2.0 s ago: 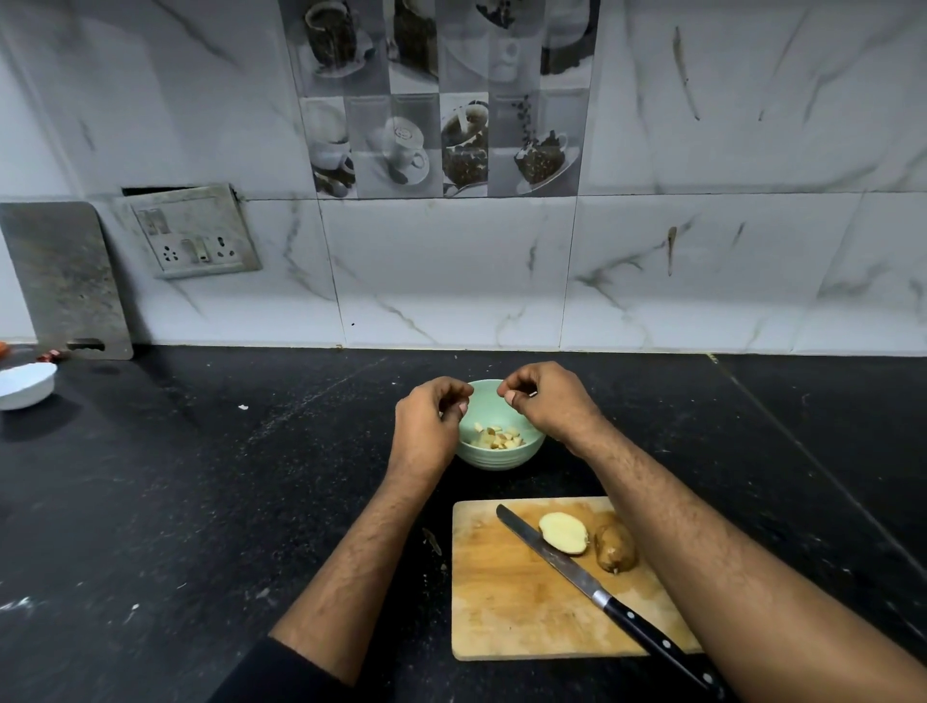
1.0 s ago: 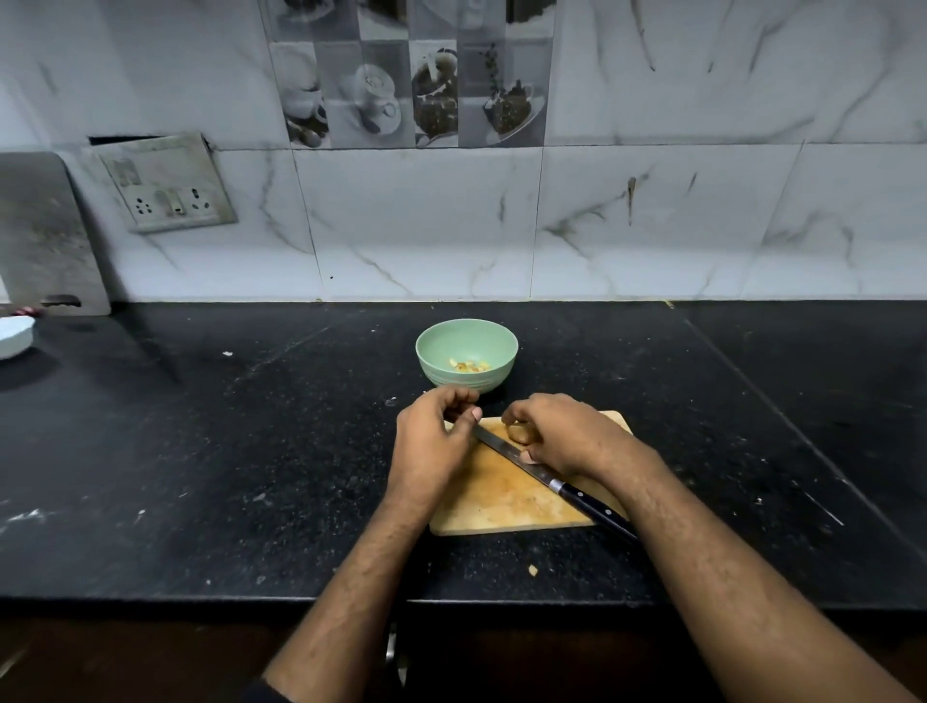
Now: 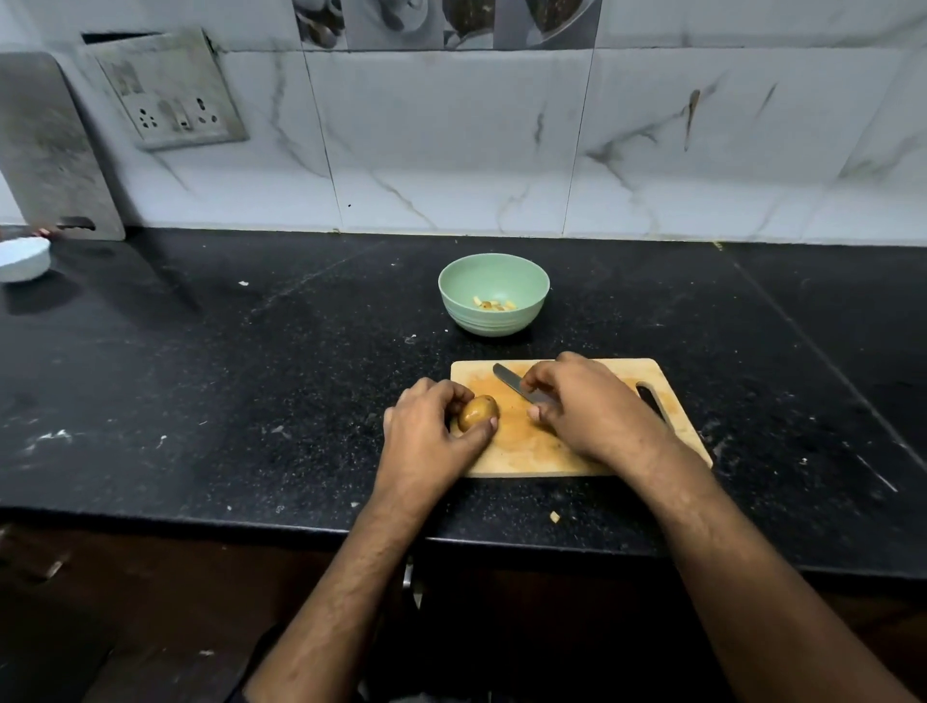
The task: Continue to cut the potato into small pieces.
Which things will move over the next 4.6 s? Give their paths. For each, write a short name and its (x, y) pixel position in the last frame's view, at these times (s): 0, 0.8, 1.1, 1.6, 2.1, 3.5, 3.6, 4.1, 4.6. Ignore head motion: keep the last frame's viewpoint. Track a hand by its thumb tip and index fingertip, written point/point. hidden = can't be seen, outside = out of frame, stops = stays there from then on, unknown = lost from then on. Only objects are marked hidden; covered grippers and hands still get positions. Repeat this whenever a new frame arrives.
black-handled knife: (533, 394) (548, 417) (549, 416) (550, 426) (538, 420) (553, 451) (565, 463) (588, 464) (544, 395)
potato half: (478, 413) (496, 414) (503, 409) (506, 409) (509, 408) (508, 408) (510, 408) (506, 406) (487, 412)
left hand: (500, 419)/(475, 401) (497, 429)/(494, 385) (521, 420)/(489, 393) (519, 409)/(499, 385) (517, 407)/(497, 381) (515, 410)/(504, 372) (515, 412)/(509, 378) (511, 411)/(507, 377) (507, 413)/(485, 393)
right hand: (528, 404)/(520, 382) (579, 433)/(535, 397) (538, 420)/(527, 380) (545, 447)/(531, 396) (534, 427)/(556, 449) (558, 464)/(561, 461) (573, 480)/(578, 483) (594, 476)/(621, 509) (528, 409)/(544, 412)

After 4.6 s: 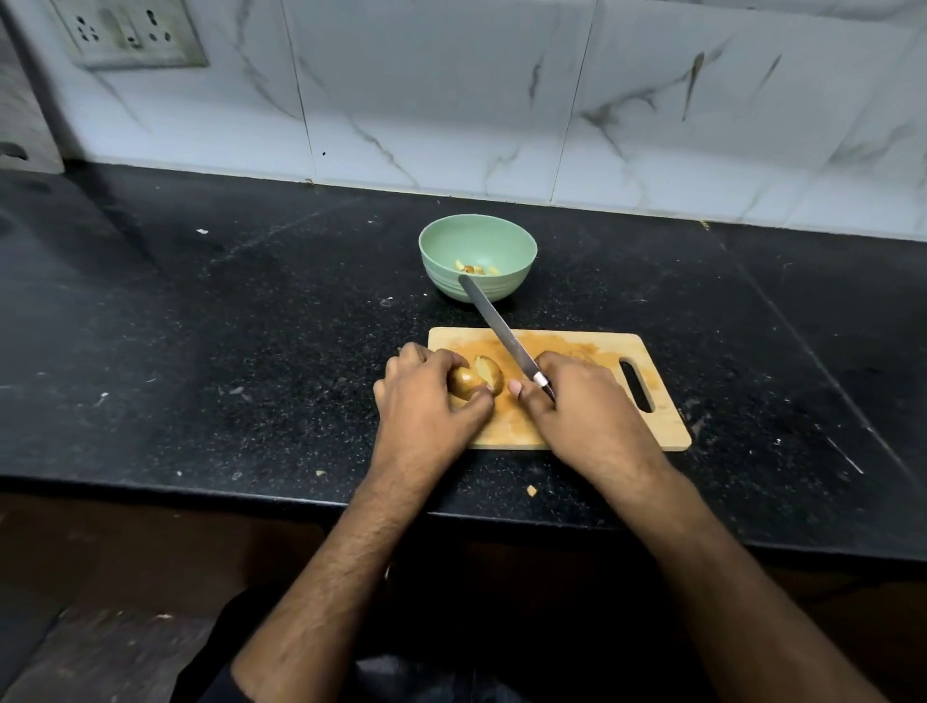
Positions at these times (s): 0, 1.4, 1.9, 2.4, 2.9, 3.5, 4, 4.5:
black-handled knife: (527, 365) (529, 387) (528, 401) (513, 389) (546, 429) (511, 393) (487, 376) (545, 433)
potato wedge: (490, 374) (542, 360) stops
left hand: (487, 383)/(465, 361) (486, 371)/(468, 342) (482, 376)/(473, 339) (482, 374)/(471, 338) (482, 374)/(468, 339) stops
right hand: (509, 379)/(526, 383) (518, 396)/(535, 411) (519, 404)/(539, 425) (518, 395)/(525, 417) (556, 437)/(566, 465) (518, 407)/(523, 422) (504, 394)/(501, 388) (558, 444)/(567, 465)

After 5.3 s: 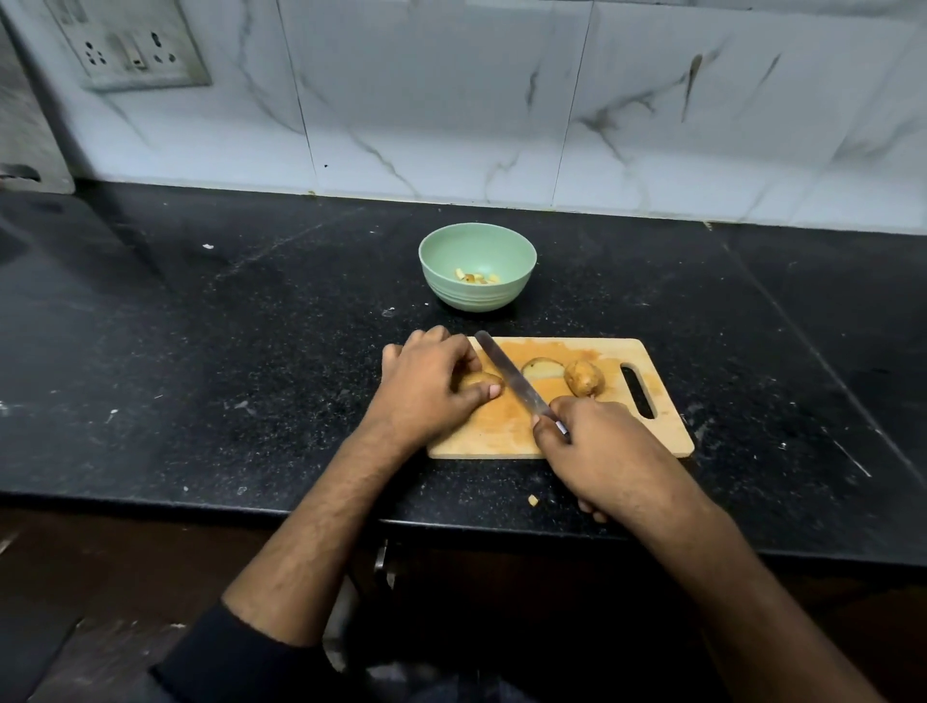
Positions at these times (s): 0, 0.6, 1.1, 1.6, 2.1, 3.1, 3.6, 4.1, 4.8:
black-handled knife: (533, 401) (535, 416) (536, 410) (539, 405) (540, 411) (514, 426) (512, 408) (499, 394) (486, 383)
left hand: (502, 382)/(478, 368) (480, 383)/(473, 369) (481, 371)/(465, 366) (473, 394)/(474, 361) (477, 417)/(490, 363) (480, 401)/(458, 351) (486, 390)/(465, 344) (480, 387)/(469, 358) (473, 385)/(463, 352)
right hand: (535, 409)/(541, 423) (531, 426)/(538, 444) (532, 417)/(540, 435) (534, 412)/(544, 430) (534, 418)/(551, 443) (498, 439)/(521, 442) (503, 423)/(520, 426) (504, 417)/(510, 408) (505, 412)/(500, 396)

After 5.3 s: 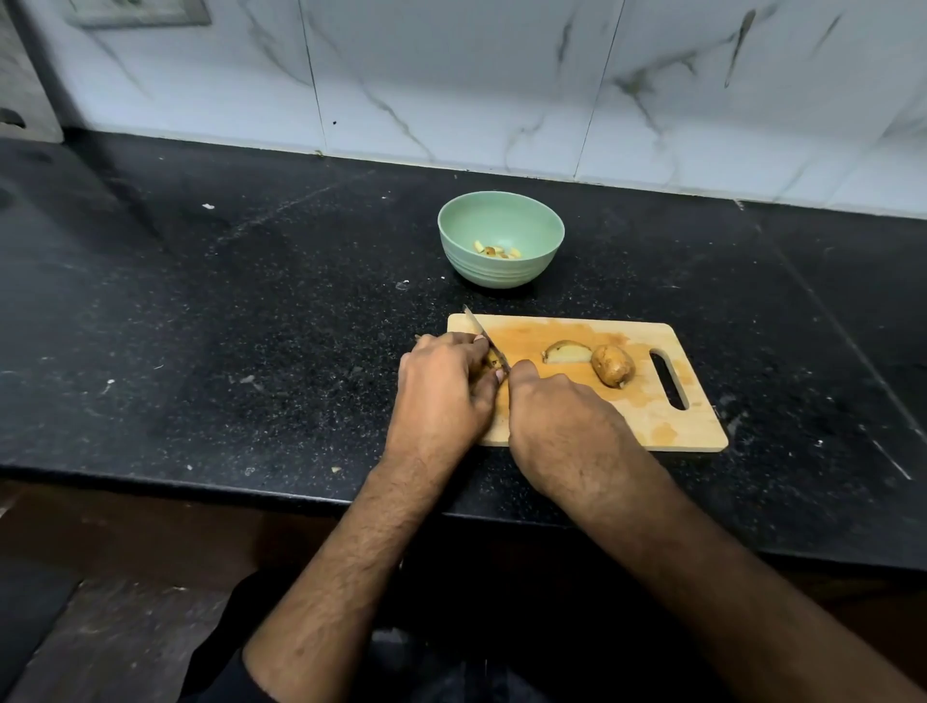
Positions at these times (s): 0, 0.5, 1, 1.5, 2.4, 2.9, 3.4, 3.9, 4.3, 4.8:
black-handled knife: (497, 355) (506, 367) (519, 393) (570, 442) (570, 413) (553, 400) (539, 398) (531, 392) (527, 390) (561, 433)
left hand: (491, 369)/(483, 336) (495, 369)/(484, 342) (494, 367)/(482, 336) (500, 367)/(486, 332) (525, 362)/(507, 346) (510, 364)/(499, 347) (512, 359)/(497, 353) (508, 355)/(501, 348) (503, 358)/(501, 350) (508, 360)/(495, 345)
right hand: (527, 391)/(516, 377) (539, 406)/(522, 387) (550, 428)/(533, 412) (586, 474)/(592, 477) (565, 428)/(577, 436) (549, 421)/(564, 418) (548, 426)/(549, 417) (549, 428)/(542, 416) (555, 419)/(542, 406) (580, 467)/(577, 466)

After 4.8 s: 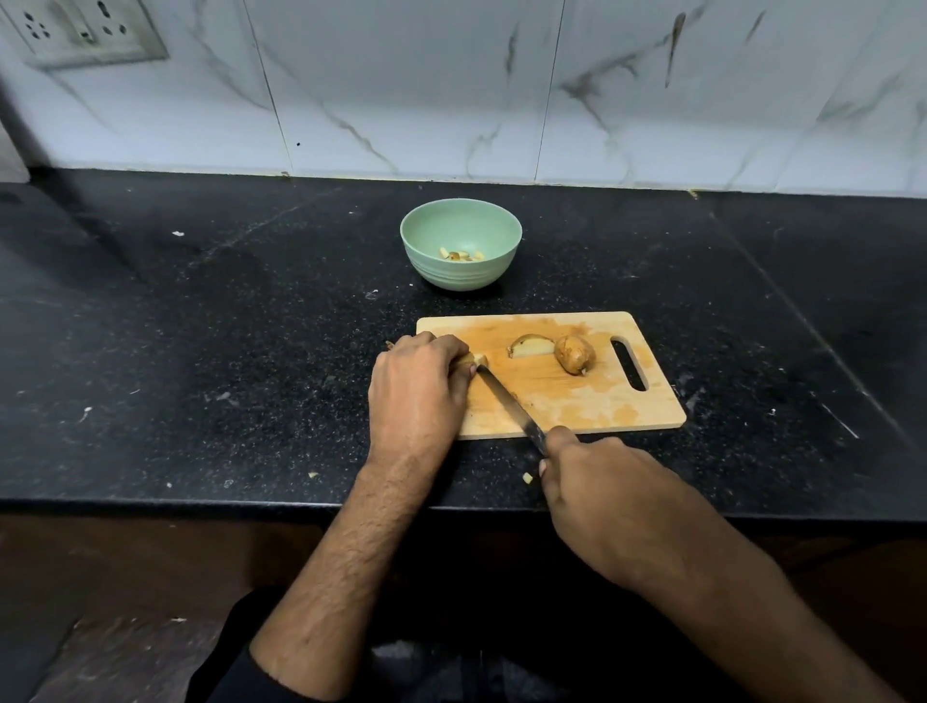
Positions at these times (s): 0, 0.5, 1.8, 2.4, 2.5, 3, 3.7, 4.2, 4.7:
black-handled knife: (524, 420) (504, 389) (513, 419) (489, 398) (488, 400) (490, 408) (529, 392) (539, 406) (554, 392)
potato half: (474, 362) (464, 367) (458, 367) (453, 373) (453, 373) (452, 374) hidden hidden hidden
left hand: (473, 357)/(461, 344) (462, 364)/(458, 356) (465, 371)/(449, 342) (450, 369)/(451, 369) (450, 368)/(451, 371) (444, 366)/(450, 363) (458, 366)/(457, 324) (470, 372)/(504, 345) (453, 362)/(461, 335)
right hand: (542, 450)/(542, 450) (505, 406)/(510, 400) (527, 448)/(535, 450) (492, 415)/(499, 406) (494, 417)/(498, 407) (508, 439)/(502, 427) (532, 411)/(542, 408) (545, 422)/(556, 423) (547, 401)/(570, 406)

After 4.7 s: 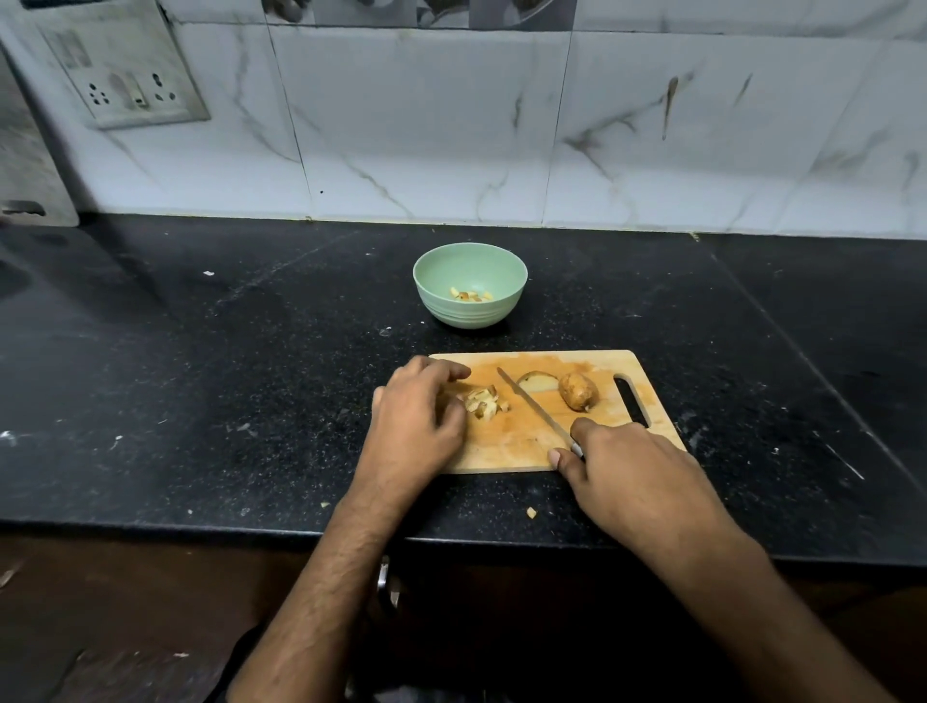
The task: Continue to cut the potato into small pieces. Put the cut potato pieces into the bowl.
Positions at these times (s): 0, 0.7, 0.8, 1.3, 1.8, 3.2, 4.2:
black-handled knife: (556, 428) (533, 410) (532, 411) (523, 400) (529, 404) (583, 426) (583, 426)
diced potato pieces: (484, 401) (479, 405) (479, 406) (475, 405) (472, 411) (435, 398) (468, 396)
left hand: (460, 397)/(468, 371) (478, 412)/(477, 376) (475, 412)/(478, 378) (472, 411)/(466, 373) (444, 411)/(451, 374) (419, 396)/(417, 373) (445, 383)/(451, 371)
right hand: (549, 437)/(572, 442) (547, 419)/(549, 408) (545, 423)/(550, 413) (567, 413)/(537, 381) (560, 403)/(540, 384) (445, 390)/(465, 386) (472, 414)/(494, 400)

